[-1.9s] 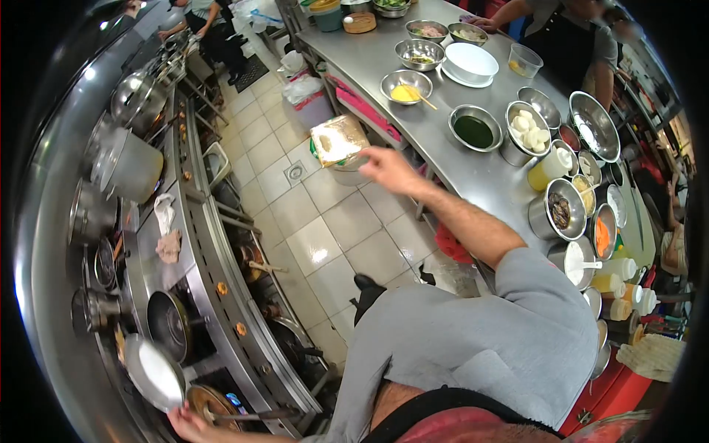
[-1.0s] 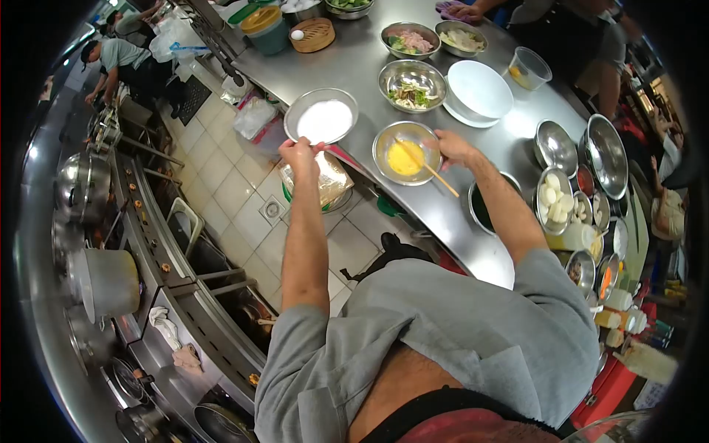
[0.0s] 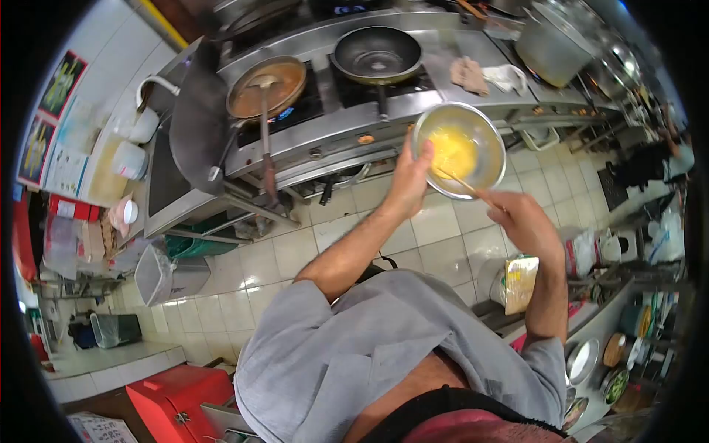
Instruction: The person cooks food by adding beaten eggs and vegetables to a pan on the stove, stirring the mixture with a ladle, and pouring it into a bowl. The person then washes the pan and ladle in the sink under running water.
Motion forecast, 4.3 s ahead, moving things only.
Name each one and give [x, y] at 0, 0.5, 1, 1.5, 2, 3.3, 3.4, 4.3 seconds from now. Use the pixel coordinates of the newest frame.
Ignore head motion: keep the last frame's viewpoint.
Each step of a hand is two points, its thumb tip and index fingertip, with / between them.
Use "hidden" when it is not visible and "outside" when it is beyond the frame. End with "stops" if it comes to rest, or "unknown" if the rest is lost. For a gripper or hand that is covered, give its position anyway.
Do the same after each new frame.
small steel egg bowl: [459, 151] [218, 120] [203, 134] [207, 98] [213, 73] [213, 76] [213, 70] [208, 61]
wooden chopsticks: [465, 185] [256, 111] [232, 126] [233, 91] [228, 74] [247, 80] [251, 65] [242, 60]
long metal ladle: [266, 138] [266, 138] [319, 80] [350, 78] [358, 76] stops
left hand: [429, 137]/[428, 127] [192, 133]/[196, 127] [180, 146]/[186, 145] [189, 104]/[190, 104] [192, 79]/[193, 78] [196, 77]/[194, 73] [197, 72]/[195, 68] [193, 64]/[189, 58]
right hand: [502, 201]/[493, 182] [279, 82]/[301, 68] [337, 103]/[334, 88] [397, 85]/[383, 70] [243, 65]/[235, 56] [259, 61]/[253, 64] [263, 57]/[258, 58] [255, 56]/[248, 53]

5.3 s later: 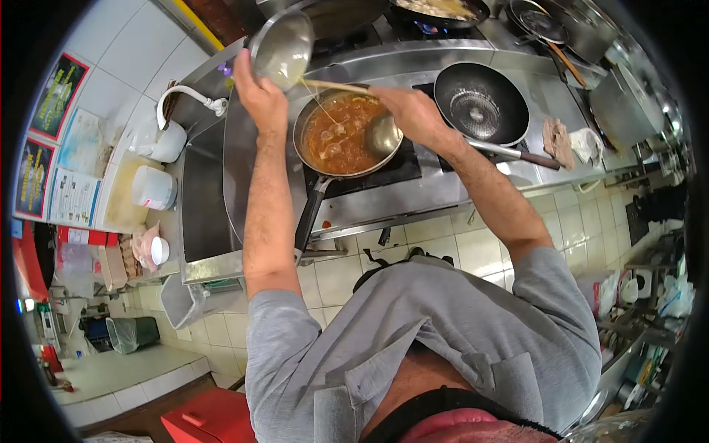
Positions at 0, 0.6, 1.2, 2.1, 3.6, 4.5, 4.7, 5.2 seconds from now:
small steel egg bowl: [282, 50] [281, 94] [280, 95] hidden hidden hidden hidden hidden
wooden chopsticks: [338, 86] [340, 140] [337, 129] hidden hidden hidden hidden hidden
steel vegetable bowl: hidden hidden outside outside [586, 427] [382, 151] [348, 112] [324, 87]
left hand: [263, 76]/[248, 49] [265, 105]/[252, 80] [260, 95]/[256, 84] unknown
right hand: [387, 99]/[373, 85] [359, 163]/[358, 151] [338, 158]/[347, 150] [155, 206]/[172, 152] [574, 426]/[577, 427] [390, 115]/[389, 94] [319, 112]/[319, 89] [334, 130]/[333, 132]

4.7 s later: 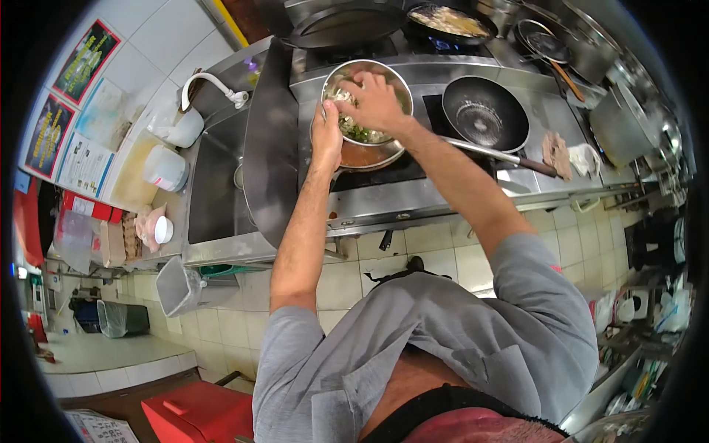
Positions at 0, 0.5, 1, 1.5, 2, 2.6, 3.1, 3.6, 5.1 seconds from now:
steel vegetable bowl: [367, 102] [346, 82] [330, 56] [184, 129] [251, 220] hidden hidden hidden hidden
left hand: [326, 98]/[333, 93] [335, 89]/[332, 69] [313, 72]/[306, 47] [171, 142]/[170, 138] [222, 182]/[221, 184] [542, 162]/[533, 130] [662, 192]/[661, 187] [677, 258]/[679, 256] unknown
right hand: [340, 102]/[342, 83] [350, 125]/[348, 127] [349, 90]/[343, 90] [456, 112]/[455, 103] [521, 267]/[524, 262] [559, 347]/[562, 343] [584, 388]/[587, 389] [595, 402]/[588, 411] unknown

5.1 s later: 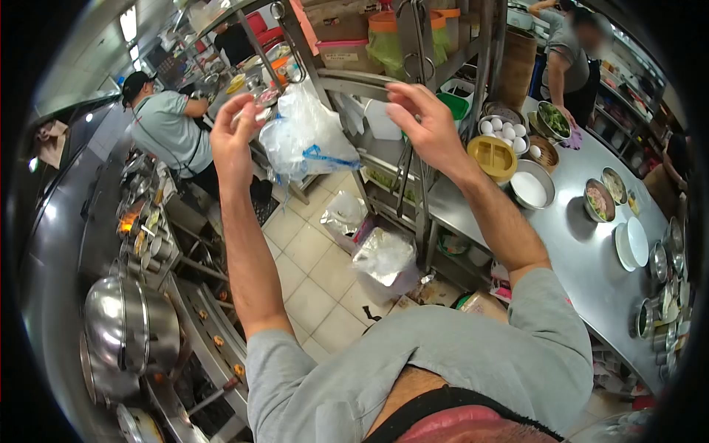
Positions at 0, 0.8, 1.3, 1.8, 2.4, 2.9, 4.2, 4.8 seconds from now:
lidded translucent plastic container: hidden outside outside outside [249, 11] [254, 159] outside hidden
left hand: [250, 102]/[250, 94] outside outside outside [240, 17]/[239, 11] [287, 119]/[274, 90] unknown
right hand: [391, 108]/[389, 86] outside [325, 1]/outside [325, 0]/outside outside [284, 153]/[305, 146] unknown

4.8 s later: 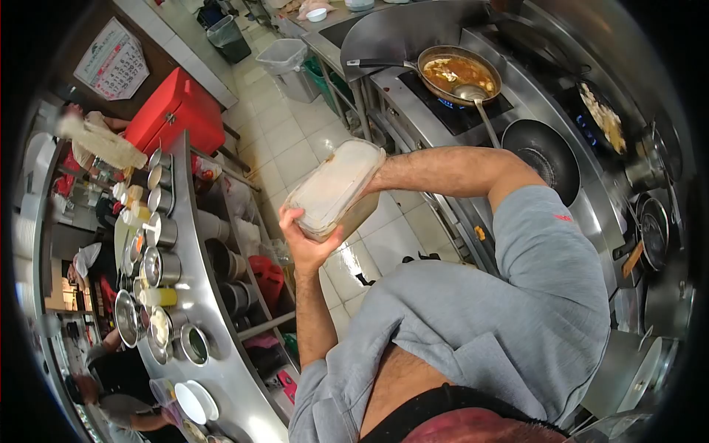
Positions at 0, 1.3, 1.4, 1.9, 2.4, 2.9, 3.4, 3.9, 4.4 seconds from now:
lidded translucent plastic container: [336, 193] [351, 82] [340, 93] [252, 151] [193, 216] [216, 248] [220, 199] [219, 208] [220, 212]
left hand: [339, 225]/[300, 208] [346, 89]/[318, 70] [337, 101]/[305, 85] [254, 167]/[217, 169] [215, 233]/[182, 256] [232, 295]/[210, 321] [221, 249]/[197, 270] [223, 257]/[199, 278] [223, 262]/[198, 283]
right hand: [328, 195]/[321, 183] [444, 36]/[447, 38] [457, 43]/[461, 46] [437, 43]/[441, 43] [377, 126]/[384, 110] [400, 119]/[395, 120] [397, 109]/[393, 112] stops

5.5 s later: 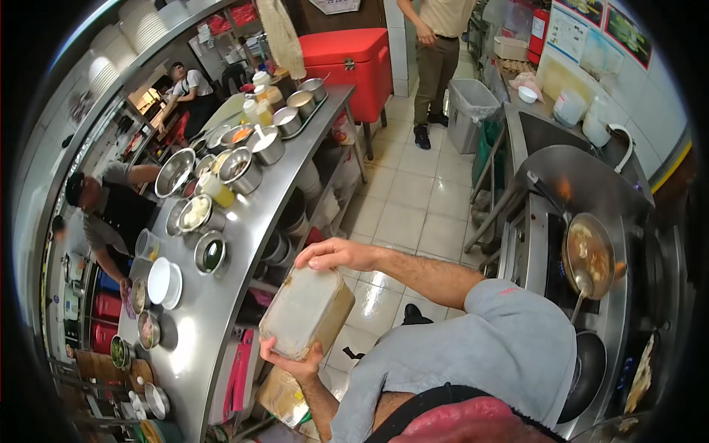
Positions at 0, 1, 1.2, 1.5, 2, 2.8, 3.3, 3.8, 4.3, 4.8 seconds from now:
long metal ladle: [577, 307] hidden hidden hidden hidden hidden hidden hidden [545, 394] [556, 371]
lidded translucent plastic container: [307, 311] outside outside outside hidden hidden hidden hidden hidden hidden
left hand: [319, 340]/[272, 335] outside outside unknown
right hand: [313, 266]/[296, 263] outside outside outside outside outside outside outside [497, 432]/[520, 424] [530, 405]/[550, 391]

